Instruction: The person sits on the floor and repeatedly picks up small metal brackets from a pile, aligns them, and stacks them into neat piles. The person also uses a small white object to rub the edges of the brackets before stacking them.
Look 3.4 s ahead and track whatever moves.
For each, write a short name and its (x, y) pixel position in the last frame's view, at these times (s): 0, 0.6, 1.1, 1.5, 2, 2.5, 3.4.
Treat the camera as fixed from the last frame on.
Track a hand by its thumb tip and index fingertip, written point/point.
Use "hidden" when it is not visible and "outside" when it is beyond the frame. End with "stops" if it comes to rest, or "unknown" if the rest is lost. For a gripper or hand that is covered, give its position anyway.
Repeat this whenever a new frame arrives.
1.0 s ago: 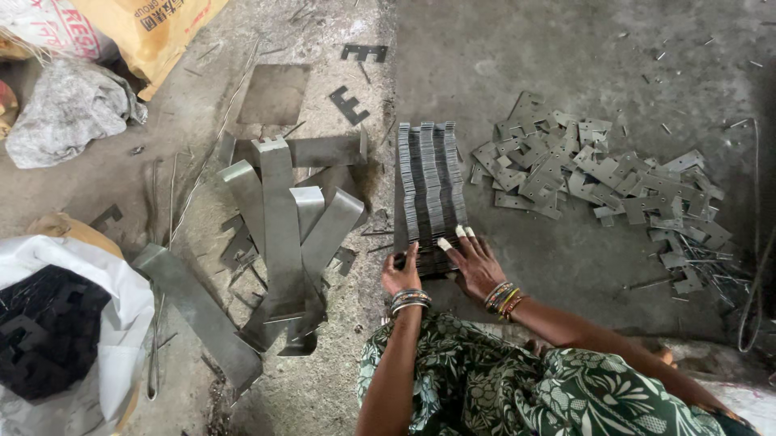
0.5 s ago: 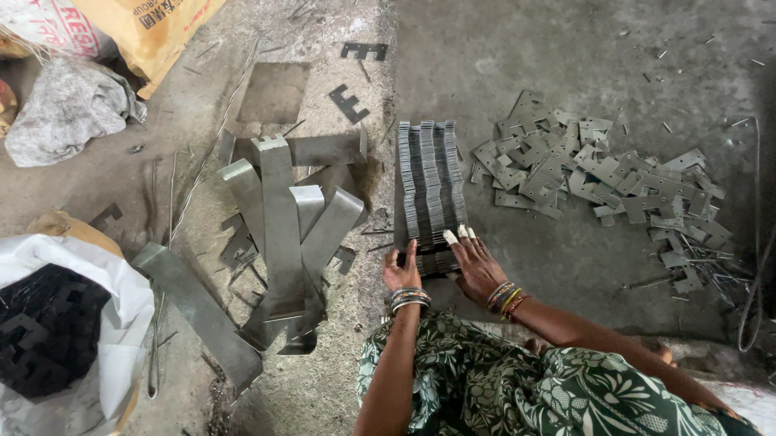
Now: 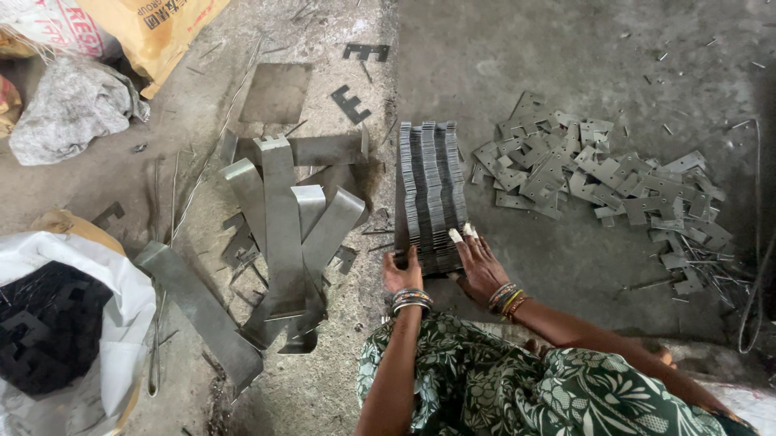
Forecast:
flat grey E-shaped metal bracket: hidden hidden hidden hidden (581, 243) (513, 281) (498, 291)
left hand: (414, 241)/(397, 248) (406, 239)/(385, 235) (410, 247)/(395, 239) (476, 276)/(472, 271) (520, 272)/(519, 272) (516, 286)/(498, 269) (505, 283)/(490, 264)
right hand: (445, 270)/(453, 228) (440, 265)/(452, 224) (594, 227)/(610, 202) (578, 195)/(586, 167) (588, 235)/(591, 224) (607, 247)/(583, 221) (562, 226)/(566, 211)

